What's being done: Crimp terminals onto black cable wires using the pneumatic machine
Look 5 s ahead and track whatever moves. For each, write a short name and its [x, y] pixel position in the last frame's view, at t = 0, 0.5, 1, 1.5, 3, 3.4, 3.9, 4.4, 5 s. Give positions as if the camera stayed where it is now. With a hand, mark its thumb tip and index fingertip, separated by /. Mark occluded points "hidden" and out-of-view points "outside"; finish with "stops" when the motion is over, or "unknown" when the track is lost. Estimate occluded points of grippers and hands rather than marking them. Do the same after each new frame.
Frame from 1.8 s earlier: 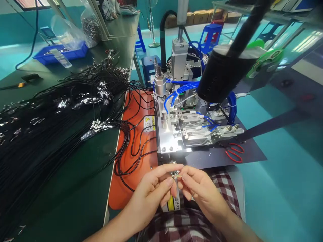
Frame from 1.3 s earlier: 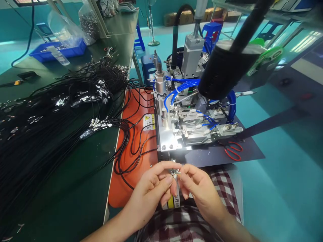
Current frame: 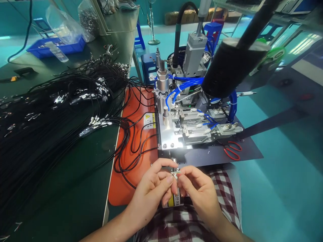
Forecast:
black cable with colored wire ends: [175, 174] [177, 175] [176, 176] [179, 176] [176, 175] [176, 176] [179, 181] [180, 183] [178, 178]
left hand: [174, 176]/[177, 169] [177, 172]/[175, 173] [177, 173]/[174, 179] [181, 175]/[177, 179] [176, 174]/[175, 177] [175, 175]/[175, 178] [178, 178]/[176, 182] [179, 183]/[176, 186] [176, 175]/[173, 180]
right hand: [177, 174]/[177, 179] [177, 178]/[178, 187] [176, 181]/[178, 189] [182, 176]/[183, 180] [179, 173]/[179, 177] [179, 173]/[180, 179] [181, 174]/[182, 179] [180, 175]/[182, 184] [179, 174]/[181, 180]

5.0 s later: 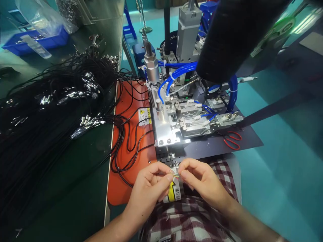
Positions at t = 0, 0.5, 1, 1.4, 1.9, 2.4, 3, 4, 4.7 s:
black cable with colored wire ends: [176, 175] [176, 175] [176, 175] [176, 176] [173, 173] [171, 172] [173, 174] [173, 172] [173, 156]
left hand: [174, 173]/[171, 178] [175, 175]/[172, 178] [178, 175]/[175, 177] [177, 175]/[174, 179] [173, 171]/[170, 177] [169, 170]/[168, 174] [171, 173]/[169, 179] [175, 173]/[172, 180] [165, 164]/[172, 158]
right hand: [178, 171]/[180, 177] [177, 170]/[178, 177] [181, 175]/[181, 182] [180, 170]/[181, 177] [179, 176]/[179, 182] [175, 174]/[174, 179] [178, 171]/[179, 179] [176, 170]/[177, 178] [176, 153]/[180, 160]

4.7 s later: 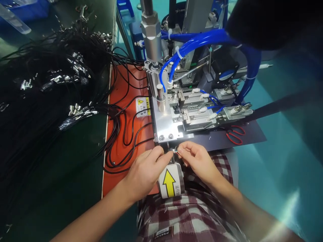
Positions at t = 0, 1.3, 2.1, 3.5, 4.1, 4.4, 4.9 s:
black cable with colored wire ends: [174, 152] [176, 164] [176, 170] [174, 168] [173, 165] [171, 163] [173, 166]
left hand: [165, 160]/[172, 153] [173, 168]/[178, 165] [180, 177]/[177, 178] [177, 168]/[174, 170] [173, 164]/[172, 169] [171, 159]/[169, 163] [175, 166]/[171, 170]
right hand: [177, 148]/[181, 156] [179, 160]/[183, 168] [177, 167]/[180, 176] [174, 163]/[179, 171] [174, 164]/[179, 171] [173, 167]/[172, 175] [179, 166]/[179, 174]

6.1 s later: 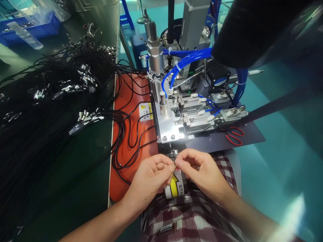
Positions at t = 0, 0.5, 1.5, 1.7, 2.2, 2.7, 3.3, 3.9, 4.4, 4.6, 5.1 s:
black cable with colored wire ends: [175, 165] [175, 164] [177, 151] stops
left hand: [178, 164]/[173, 170] [178, 162]/[173, 169] [168, 159]/[175, 152] stops
right hand: [175, 160]/[176, 167] [176, 160]/[177, 165] [179, 145]/[182, 154] [178, 147]/[181, 154] [179, 147]/[181, 154] [180, 149]/[181, 155] [179, 148]/[181, 155] [178, 148]/[180, 156] [178, 147]/[181, 155] [179, 145]/[181, 156] [179, 151]/[181, 158]

